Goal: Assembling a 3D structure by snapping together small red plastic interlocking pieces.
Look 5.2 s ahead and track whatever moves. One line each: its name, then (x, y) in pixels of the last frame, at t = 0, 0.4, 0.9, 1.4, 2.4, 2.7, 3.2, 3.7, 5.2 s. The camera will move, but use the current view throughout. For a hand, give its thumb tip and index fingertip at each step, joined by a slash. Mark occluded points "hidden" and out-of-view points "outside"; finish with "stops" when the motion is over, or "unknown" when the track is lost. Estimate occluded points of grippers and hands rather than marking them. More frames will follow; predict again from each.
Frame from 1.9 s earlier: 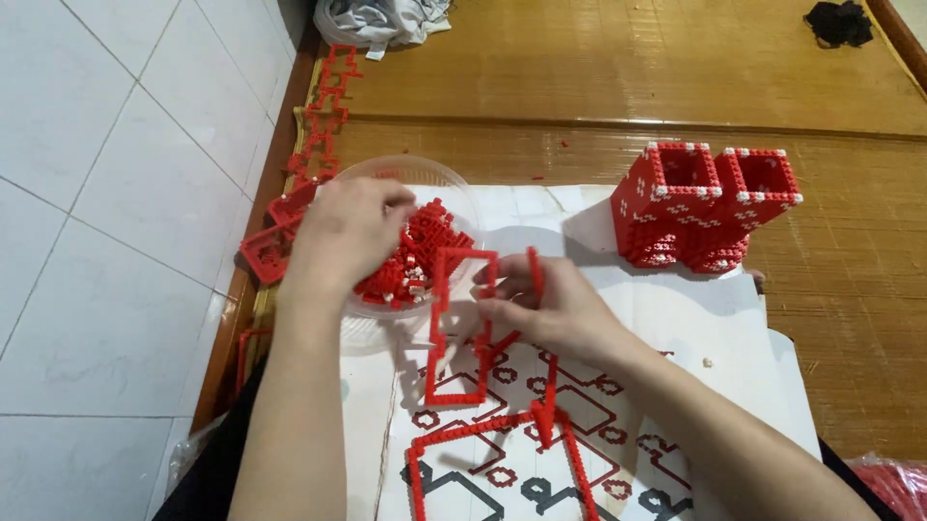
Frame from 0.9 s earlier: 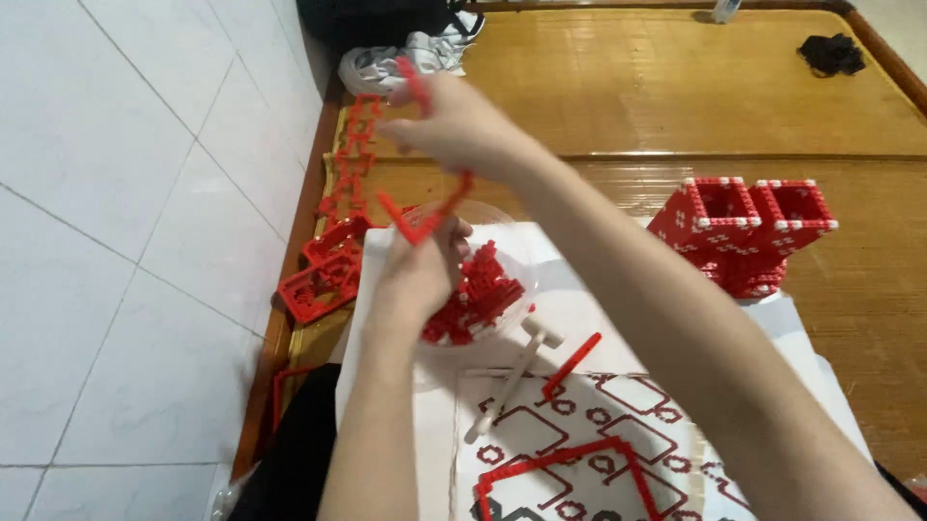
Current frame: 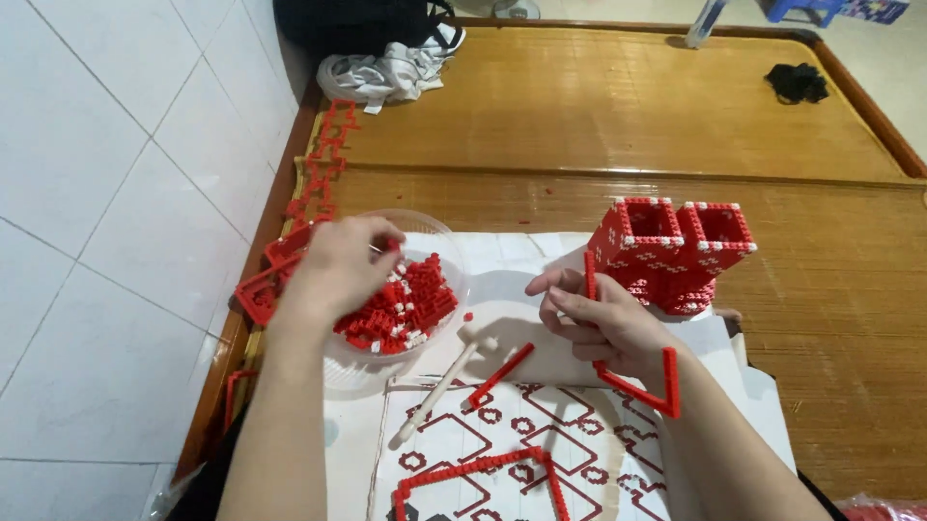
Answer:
red hook-shaped brick frame: (605, 369) (596, 356) (595, 359) (594, 364) (592, 365) (593, 366) (591, 367) (588, 362) (595, 376)
left hand: (394, 260)/(398, 246) (389, 272)/(393, 265) (388, 268)/(398, 257) (381, 305)/(385, 276) (344, 289)/(363, 286) (362, 300)/(365, 293) (388, 283)/(395, 270) (359, 262)/(360, 237) (372, 316)/(400, 309)
right hand: (555, 293)/(534, 291) (555, 271)/(521, 285) (569, 260)/(514, 297) (568, 260)/(515, 313) (563, 262)/(515, 317) (561, 264)/(515, 319) (562, 266)/(515, 320) (554, 269)/(511, 327) (549, 290)/(539, 321)

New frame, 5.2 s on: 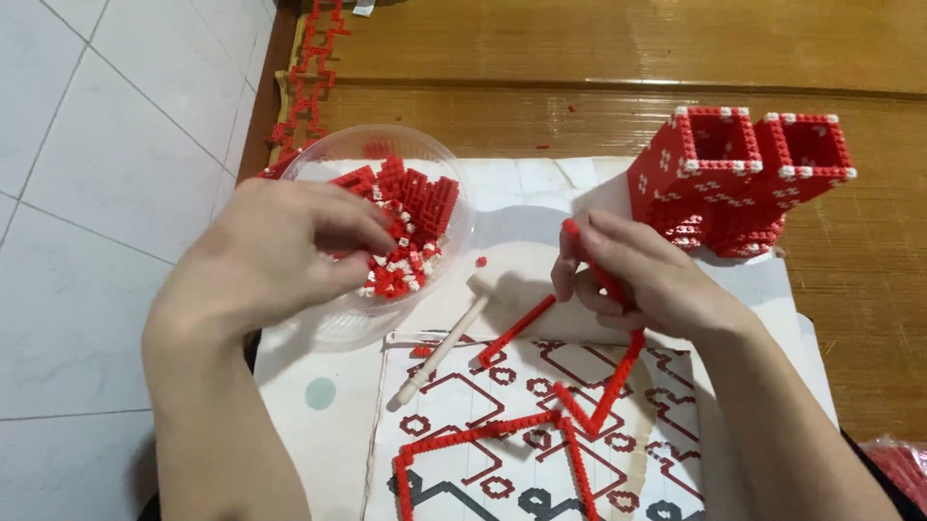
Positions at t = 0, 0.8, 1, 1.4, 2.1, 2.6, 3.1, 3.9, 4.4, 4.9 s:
red hook-shaped brick frame: (634, 342) (677, 305) (681, 300) (693, 280) (678, 100) (800, 102) (755, 79) (701, 170) (699, 183) (727, 187)
red U-shaped brick frame: (481, 431) (481, 431) (481, 431) (481, 431) (481, 431) (481, 431) (481, 431) (481, 431) (555, 421) (630, 297)
small red brick: hidden (536, 226) (559, 245) (584, 244) (594, 215) (624, 250) (617, 253) (607, 258) hidden hidden
left hand: (358, 271)/(394, 261) (550, 251)/(552, 213) (567, 258)/(578, 233) (582, 254)/(591, 233) (593, 227)/(581, 199) (625, 265)/(616, 240) (873, 486)/(911, 514) (611, 260)/(607, 245) (515, 425)/(513, 426) (631, 297)/(589, 314)
right hand: (581, 235)/(566, 273) (711, 186)/(678, 189) (736, 176)/(694, 188) (771, 171)/(735, 116) (613, 237)/(633, 197) (682, 232)/(686, 203) (674, 203)/(701, 164) (627, 218)/(655, 207) (624, 222)/(677, 216) (650, 197)/(709, 207)

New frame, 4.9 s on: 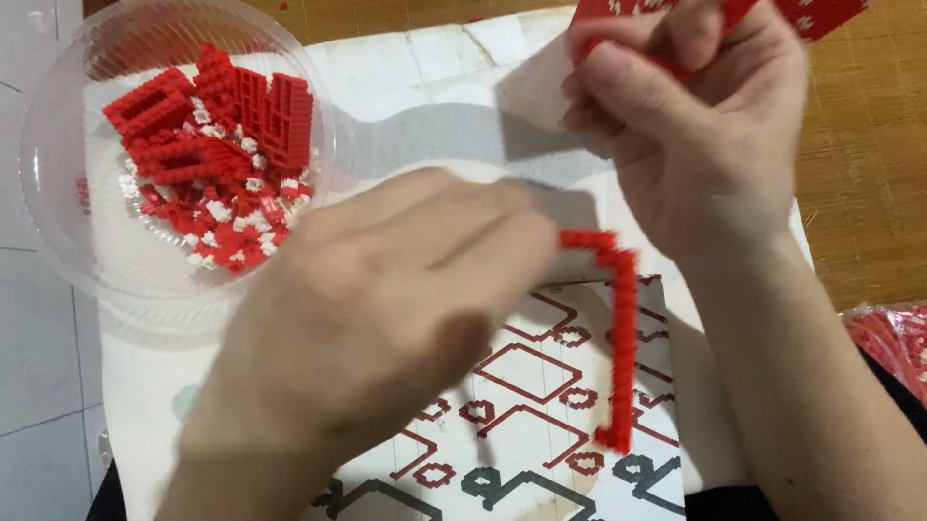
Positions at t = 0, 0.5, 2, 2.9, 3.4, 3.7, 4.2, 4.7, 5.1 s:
red hook-shaped brick frame: (710, 26) (587, 110) (626, 21) (666, 197) (572, 251) (643, 164) (736, 162) (750, 131) (607, 139)
red U-shaped brick frame: (562, 239) (466, 145) stops
left hand: (560, 242)/(494, 285) (523, 143)/(535, 124) outside (338, 133)/(343, 101) (392, 136)/(412, 105) (375, 121)/(406, 82) (352, 158)/(365, 117) (292, 151)/(346, 127) (480, 232)/(493, 228)
right hand: (588, 64)/(680, 68) (598, 45)/(633, 41) (473, 256)/(534, 159) (658, 172)/(600, 131) (565, 203)/(551, 179) (658, 210)/(599, 167) (774, 217)/(651, 192) (761, 162)/(679, 177) (634, 133)/(579, 157)

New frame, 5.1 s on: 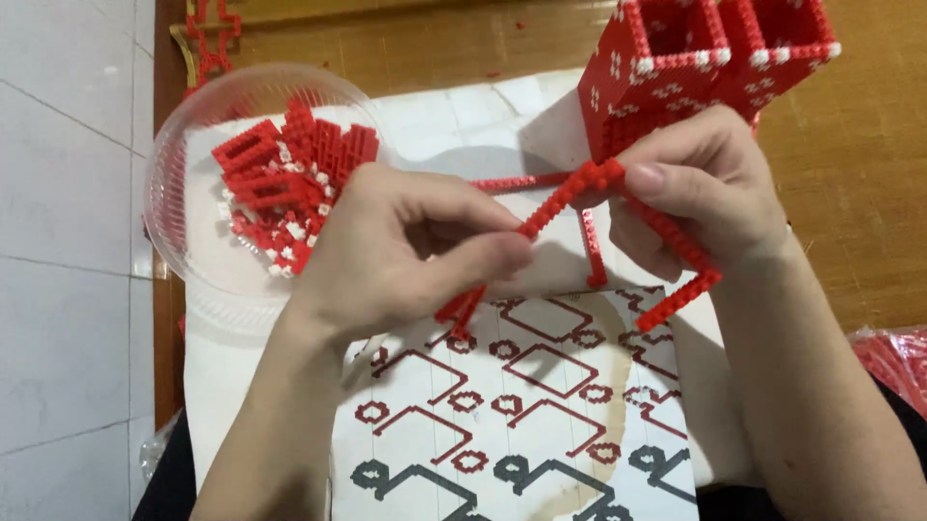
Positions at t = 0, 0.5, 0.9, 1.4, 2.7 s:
red hook-shaped brick frame: (616, 179) (420, 131) (342, 172) (351, 169) (525, 109)
short straight red brick strip: (468, 311) (468, 311) (465, 286) (511, 222) (553, 194)
left hand: (523, 247)/(530, 246) (419, 135)/(438, 151) (299, 108)/(358, 143) (312, 100)/(362, 140) (459, 176)/(460, 190)
right hand: (635, 175)/(595, 193) (691, 151)/(614, 128) (473, 335)/(466, 313) (494, 224)/(495, 214) (635, 203)/(601, 145)

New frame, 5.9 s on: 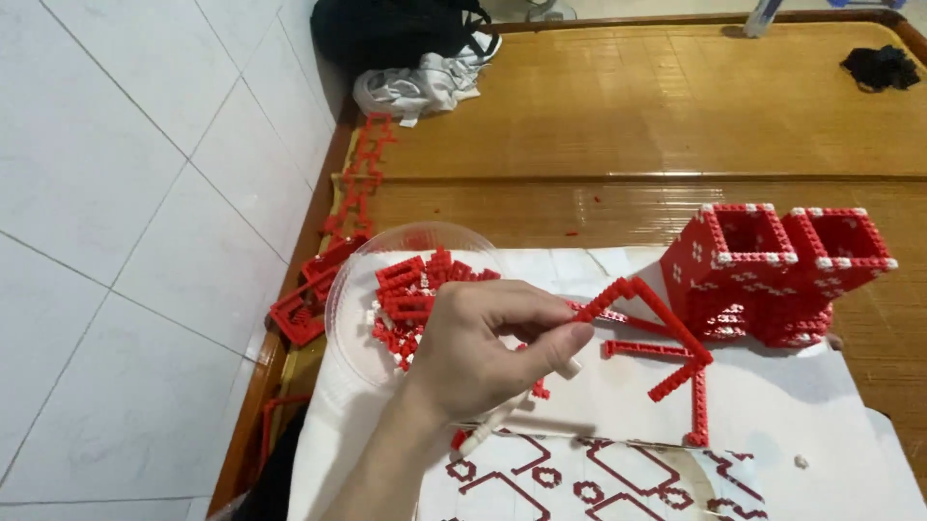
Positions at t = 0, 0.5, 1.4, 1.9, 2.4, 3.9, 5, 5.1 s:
red hook-shaped brick frame: (640, 289) (646, 298) (741, 372) (742, 431) (756, 433) outside (720, 506) (723, 503)
left hand: (590, 337)/(584, 337) (590, 339)/(586, 345) (617, 414)/(596, 426) (621, 425)/(620, 423) (630, 389)/(632, 368) (675, 448)/(681, 443) (626, 479)/(664, 449) (621, 478)/(660, 442)

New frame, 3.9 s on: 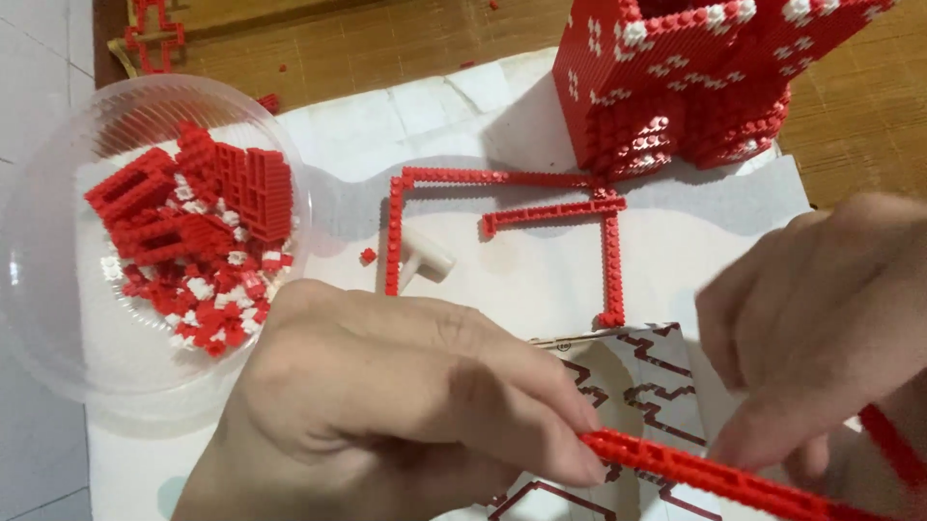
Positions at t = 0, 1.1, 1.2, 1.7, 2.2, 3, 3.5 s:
red hook-shaped brick frame: (753, 492) (642, 430) (646, 430) (659, 437) (716, 471) (682, 415) (684, 371)
left hand: (553, 427)/(572, 392) (516, 415)/(559, 376) (510, 414)/(552, 367) (568, 425)/(572, 375) (567, 495)/(593, 469) outside/(619, 477) (497, 325)/(524, 266)
right hand: (776, 494)/(706, 491) (665, 470)/(643, 370) (681, 468)/(642, 363) (684, 482)/(658, 382) (723, 508)/(663, 440) (635, 398)/(611, 279) (570, 328)/(522, 291)

